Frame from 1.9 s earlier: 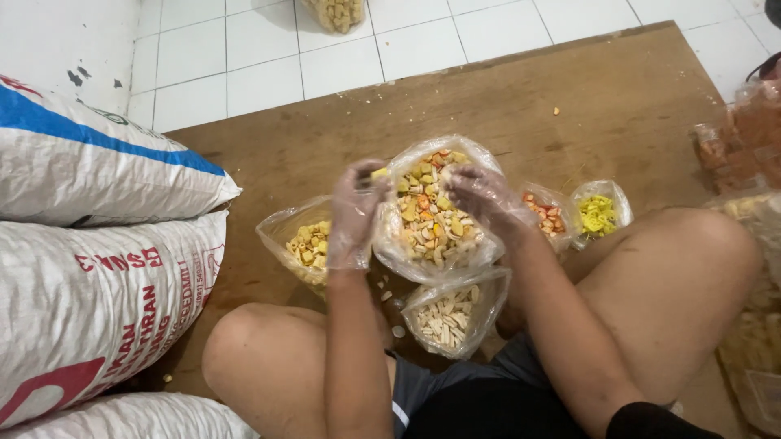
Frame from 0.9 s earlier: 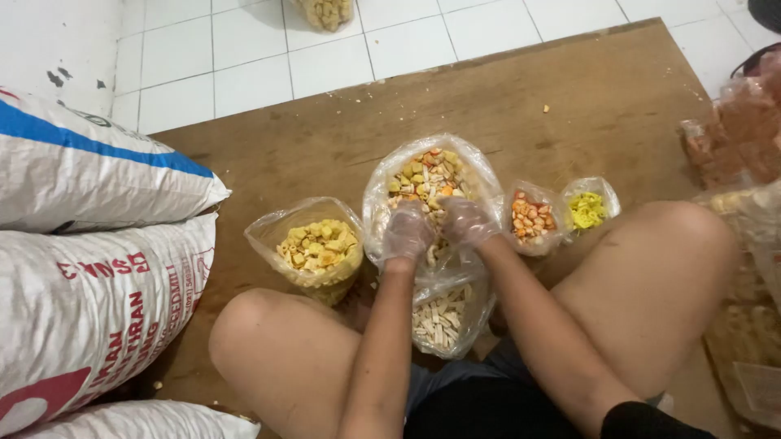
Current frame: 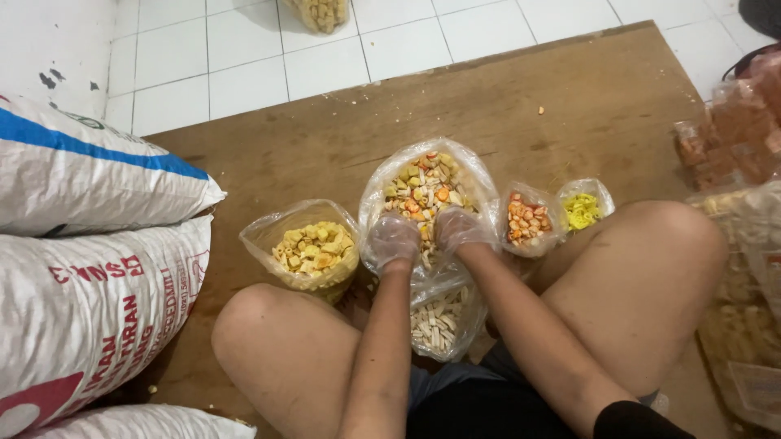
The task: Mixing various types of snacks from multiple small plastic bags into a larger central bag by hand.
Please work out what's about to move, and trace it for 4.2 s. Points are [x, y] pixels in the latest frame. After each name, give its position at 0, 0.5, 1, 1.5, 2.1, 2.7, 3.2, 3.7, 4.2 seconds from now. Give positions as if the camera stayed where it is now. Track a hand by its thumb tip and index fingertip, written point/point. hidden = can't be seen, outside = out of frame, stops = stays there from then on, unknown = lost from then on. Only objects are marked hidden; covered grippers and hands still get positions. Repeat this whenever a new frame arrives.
yellow snack piece: hidden hidden hidden [443, 169] [439, 165] [413, 195] [332, 197] hidden hidden
left hand: [414, 236]/[401, 242] [413, 194]/[408, 187] [409, 189]/[401, 172] [409, 185]/[396, 163] [303, 196]/[320, 190] [424, 204]/[420, 190] [351, 200]/[344, 191] [394, 188]/[385, 185] [433, 227]/[430, 213]
right hand: [449, 220]/[450, 225] [439, 262]/[443, 245] [428, 193]/[434, 170] [455, 173]/[446, 166] [438, 170]/[429, 170] [418, 189]/[413, 177] [489, 156]/[476, 157] [527, 184]/[537, 190] [507, 165]/[515, 151]

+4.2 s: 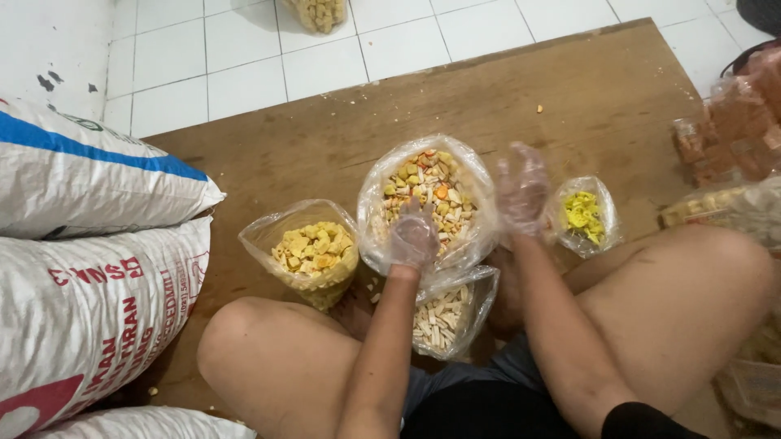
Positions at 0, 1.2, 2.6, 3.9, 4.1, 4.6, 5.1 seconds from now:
left hand: [433, 225]/[430, 211] [412, 205]/[411, 202] [410, 227]/[406, 223] [409, 206]/[404, 195] [395, 194]/[395, 197] [404, 193]/[401, 191] [409, 187]/[407, 185]
right hand: [508, 162]/[515, 148] [424, 203]/[423, 203] [423, 223]/[420, 208] [427, 191]/[432, 186] [427, 184]/[429, 177] [415, 194]/[415, 182] [430, 183]/[430, 186]

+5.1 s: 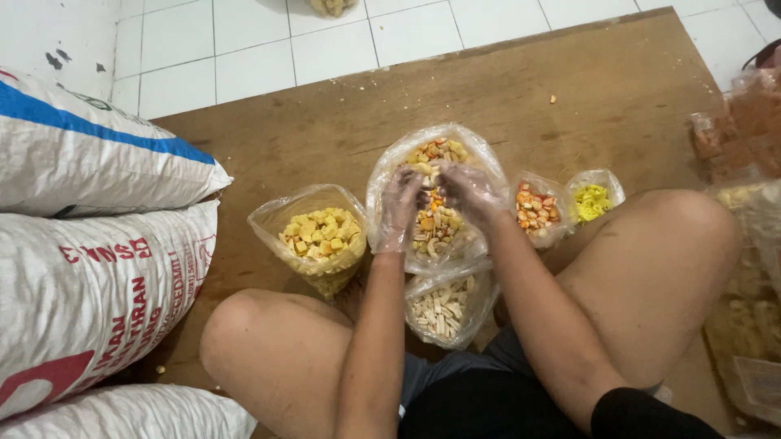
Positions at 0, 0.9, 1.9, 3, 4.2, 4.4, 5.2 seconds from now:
left hand: [422, 175]/[420, 173] [442, 239]/[446, 235] [298, 209]/[306, 222] [430, 237]/[428, 234] [413, 173]/[406, 172] [413, 175]/[405, 174] [370, 171]/[367, 173]
right hand: [443, 171]/[443, 174] [436, 189]/[455, 205] [442, 224]/[445, 221] [455, 223]/[454, 223] [434, 186]/[436, 171] [435, 186]/[439, 177] [441, 169]/[442, 173]

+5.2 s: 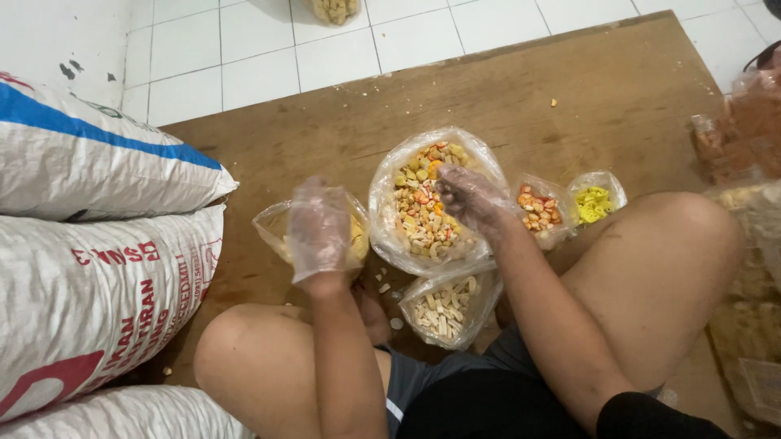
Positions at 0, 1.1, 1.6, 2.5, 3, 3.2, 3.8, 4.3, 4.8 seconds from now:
left hand: [373, 172]/[371, 174] [441, 187]/[436, 190] [426, 184]/[422, 185] [407, 174]/[402, 171] [441, 234]/[437, 230] [444, 233]/[444, 228] [439, 205]/[438, 202] [351, 187]/[349, 187] [291, 186]/[296, 190]
right hand: [443, 170]/[444, 174] [447, 170]/[432, 169] [452, 163]/[439, 170] [539, 169]/[542, 167] [483, 178]/[481, 165] [451, 200]/[444, 191] [456, 197]/[458, 195] [415, 183]/[417, 178] [371, 220]/[372, 213]

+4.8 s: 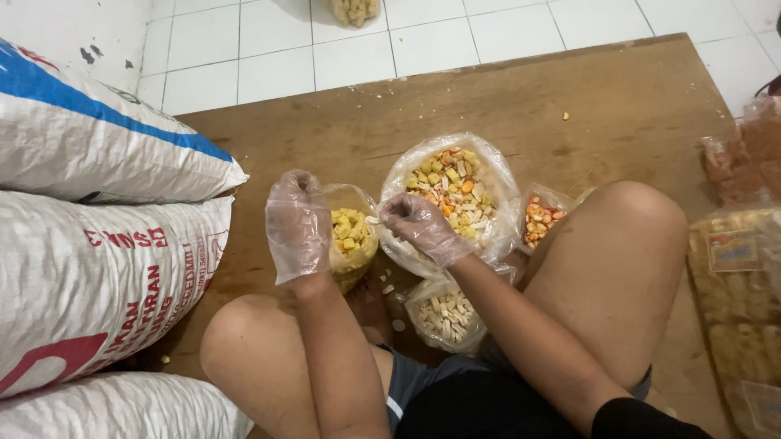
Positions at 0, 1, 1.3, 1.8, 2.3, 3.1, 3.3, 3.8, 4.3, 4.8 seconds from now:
white snack stick: hidden hidden hidden hidden [439, 181] [438, 175] [426, 171] [427, 172] [432, 170] [439, 176]
white snack stick: hidden hidden hidden hidden [461, 171] [455, 166] [451, 164] [453, 182] [458, 253] hidden
left hand: [308, 179]/[312, 183] [442, 224]/[445, 230] [432, 238]/[426, 236] [428, 231]/[426, 233] [434, 180]/[431, 174] [433, 175]/[431, 166] [422, 173]/[419, 163] [425, 172]/[422, 163] [428, 172]/[425, 160] [434, 174]/[433, 164]
right hand: [383, 218]/[384, 212] [447, 231]/[442, 214] [445, 229]/[446, 222] [452, 219]/[448, 212] [467, 175]/[468, 160] [462, 170]/[464, 155] [464, 166]/[464, 150] [459, 186]/[451, 170] [463, 263]/[458, 252] [463, 223]/[458, 211]

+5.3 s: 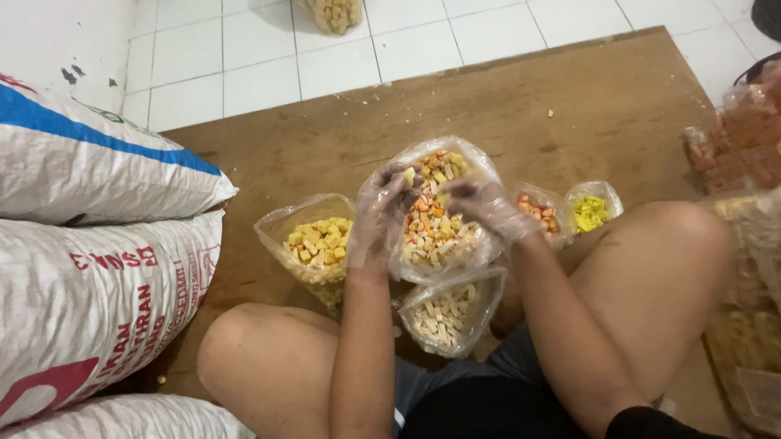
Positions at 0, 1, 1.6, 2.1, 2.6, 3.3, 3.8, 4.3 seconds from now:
white snack stick: [409, 178] [418, 168] [404, 171] [348, 183] hidden hidden hidden hidden
pale yellow snack piece: [444, 199] hidden [424, 180] [428, 179] [441, 184] [449, 176] hidden hidden
left hand: [400, 176]/[399, 167] [418, 177]/[411, 166] [401, 179]/[397, 167] [346, 182]/[343, 170] [423, 231]/[428, 221] [442, 245]/[445, 241] [366, 243]/[352, 220] [438, 244]/[434, 237]
right hand: [443, 207]/[437, 185] [420, 178]/[418, 175] [433, 181]/[432, 180] [438, 179]/[442, 168] [447, 185]/[448, 171] [460, 178]/[458, 166] [385, 234]/[371, 223] [433, 234]/[432, 224]

